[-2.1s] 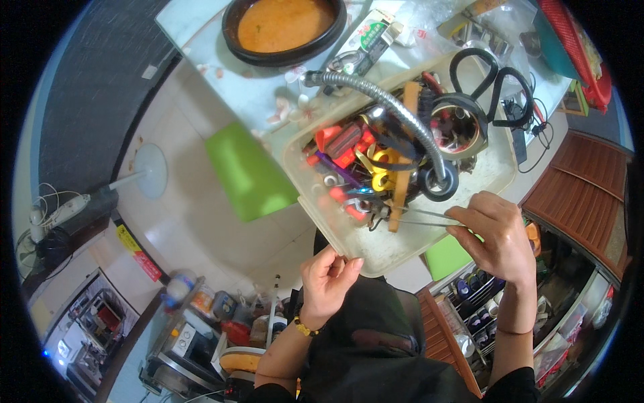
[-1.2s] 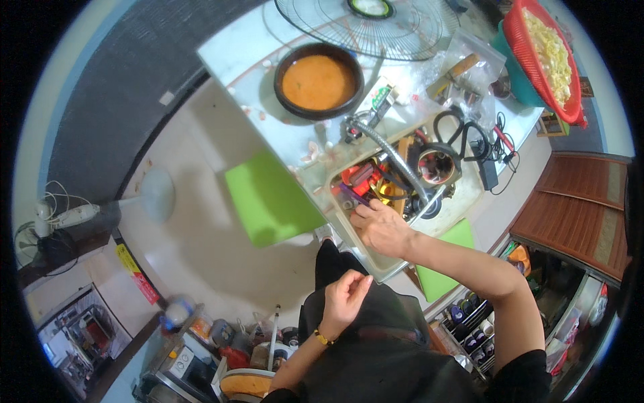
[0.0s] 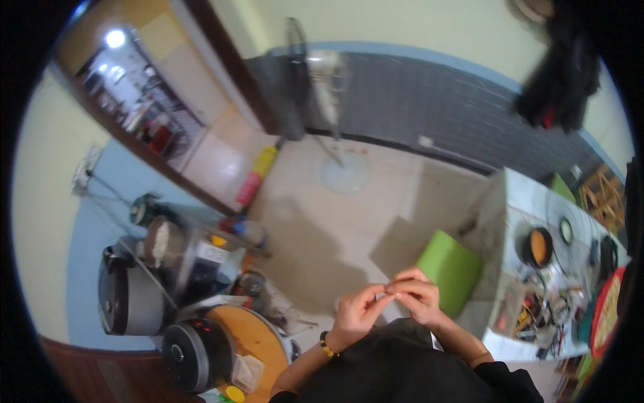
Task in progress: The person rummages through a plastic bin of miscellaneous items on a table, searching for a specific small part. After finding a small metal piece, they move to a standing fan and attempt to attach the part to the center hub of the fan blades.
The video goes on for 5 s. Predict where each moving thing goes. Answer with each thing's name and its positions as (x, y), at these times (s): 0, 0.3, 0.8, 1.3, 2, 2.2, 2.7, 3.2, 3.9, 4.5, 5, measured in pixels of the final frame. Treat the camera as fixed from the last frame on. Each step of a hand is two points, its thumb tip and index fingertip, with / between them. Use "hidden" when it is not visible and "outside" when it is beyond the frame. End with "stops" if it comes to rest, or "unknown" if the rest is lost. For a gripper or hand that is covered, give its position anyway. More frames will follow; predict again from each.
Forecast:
small metal nut: (387, 292) (275, 247) (227, 145) (256, 91) (298, 82) (299, 82) hidden hidden hidden (295, 80) (296, 77)
dark fan blades with center hub: (297, 76) (297, 76) (297, 76) (297, 76) (300, 71) (300, 71) (296, 69) (294, 68) stops
left hand: (387, 296)/(385, 288) (276, 247)/(279, 246) (228, 150)/(231, 149) (256, 91)/(256, 95) (295, 71)/(303, 67) (294, 71)/(304, 68) (292, 73)/(294, 71) (293, 73)/(296, 69) (293, 74)/(303, 70) stops
right hand: (391, 294)/(387, 287) (276, 245)/(273, 239) (229, 145)/(226, 141) (256, 94)/(256, 87) (296, 85)/(297, 80) (298, 85)/(298, 81) (296, 84)/(295, 80) stops

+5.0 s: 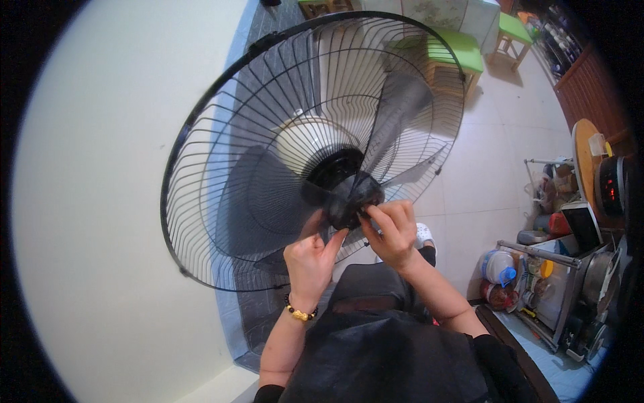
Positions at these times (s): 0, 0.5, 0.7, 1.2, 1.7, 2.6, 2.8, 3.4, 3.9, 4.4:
small metal nut: (361, 212) (364, 214) (362, 213) (379, 240) (358, 272) (356, 201) (355, 200) (362, 205) (356, 201) (356, 205)
dark fan blades with center hub: (355, 200) (359, 204) (352, 201) (336, 199) stops
left hand: (344, 232)/(323, 214) (346, 235)/(325, 217) (343, 233)/(323, 215) (334, 255)/(330, 252) (355, 273)/(371, 256) (350, 270)/(356, 255) (350, 270)/(355, 255) (340, 260)/(346, 251) (342, 265)/(344, 251) (346, 270)/(350, 256)
right hand: (366, 216)/(368, 208) (366, 220)/(373, 216) (366, 218)/(372, 213) (374, 251)/(380, 242) (369, 288)/(362, 278) (357, 202)/(362, 203) (358, 203)/(361, 200) (365, 212)/(367, 199) (358, 212)/(365, 200) (359, 216)/(366, 202)

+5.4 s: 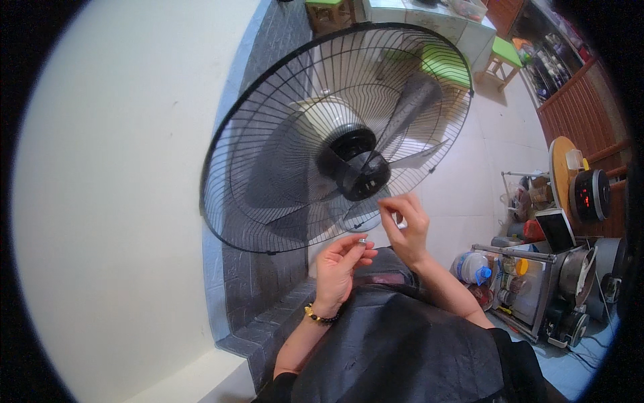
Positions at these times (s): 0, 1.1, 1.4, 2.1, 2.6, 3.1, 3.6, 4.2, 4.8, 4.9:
small metal nut: (379, 203) (376, 195) (378, 191) (398, 202) (398, 204) (399, 206) (399, 208) hidden hidden hidden
dark fan blades with center hub: (363, 175) (363, 175) (362, 175) (368, 179) stops
left hand: (358, 245)/(363, 234) (355, 217)/(338, 202) (357, 211)/(338, 196) (372, 214)/(367, 199) (376, 225)/(364, 200) (373, 222)/(363, 199) (373, 221)/(368, 200) (373, 220)/(369, 203) (373, 225)/(363, 197) (372, 225)/(361, 196)
right hand: (381, 213)/(382, 206) (378, 199)/(381, 189) (383, 197)/(382, 188) (397, 208)/(402, 197) (403, 216)/(405, 202) (398, 216)/(401, 201) (394, 211)/(402, 201) (396, 214)/(402, 203) stops

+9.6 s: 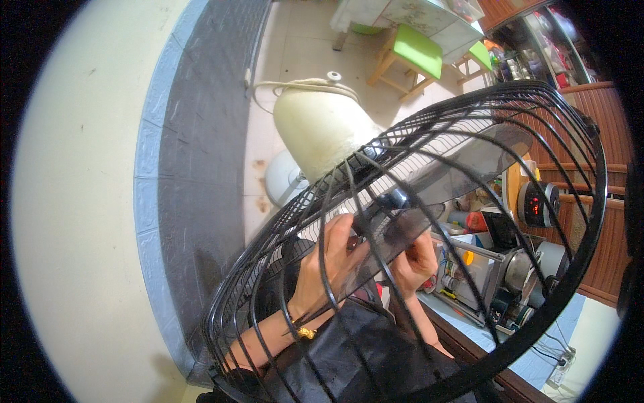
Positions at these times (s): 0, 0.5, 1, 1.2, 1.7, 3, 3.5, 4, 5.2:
small metal nut: hidden hidden hidden hidden hidden hidden (381, 239) (365, 229) (369, 230)
dark fan blades with center hub: (384, 211) (383, 210) (383, 211) (385, 212) (385, 213) (385, 213) (369, 223) (355, 212) (358, 214)
left hand: (359, 250)/(358, 225) (361, 251)/(360, 221) (361, 248)/(361, 222) (360, 251)/(366, 232) (358, 251)/(370, 236) (358, 252)/(353, 220) (345, 251)/(340, 225) (336, 246)/(324, 228) (338, 251)/(326, 223)
right hand: (391, 235)/(398, 225) (382, 236)/(398, 223) (387, 233)/(394, 225) (389, 234)/(394, 226) (383, 237)/(398, 224) (384, 239)/(401, 226) (372, 243)/(392, 230) (360, 235)/(376, 226) (361, 233)/(375, 229)

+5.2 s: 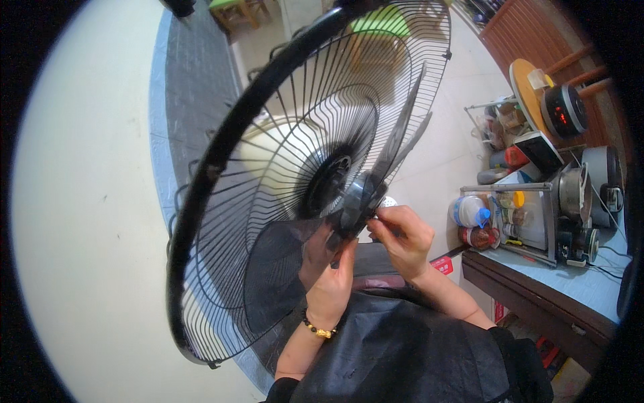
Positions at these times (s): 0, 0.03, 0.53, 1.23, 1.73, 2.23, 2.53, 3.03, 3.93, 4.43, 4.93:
small metal nut: (373, 216) (373, 216) (372, 216) (374, 215) (372, 216) hidden hidden hidden (392, 214) (369, 214) (363, 220)
dark fan blades with center hub: (358, 206) (358, 206) (358, 205) (361, 205) (359, 203) (361, 203) (367, 202) (370, 197) (373, 198) (354, 202) (348, 206)
left hand: (353, 245)/(332, 224) (352, 243)/(331, 225) (350, 244)/(332, 227) (350, 241)/(331, 225) (349, 242)/(329, 224) (357, 240)/(338, 219) (362, 239)/(344, 220) (361, 238)/(345, 215) (361, 243)/(348, 216) (345, 235)/(327, 219) (338, 241)/(321, 227)
right hand: (368, 222)/(378, 213) (368, 222)/(378, 214) (367, 224)/(376, 211) (369, 221)/(378, 217) (373, 220)/(377, 210) (376, 220)/(383, 210) (383, 215)/(388, 210) (382, 214)/(393, 207) (385, 214)/(393, 203) (363, 222)/(374, 208) (360, 226)/(369, 216)

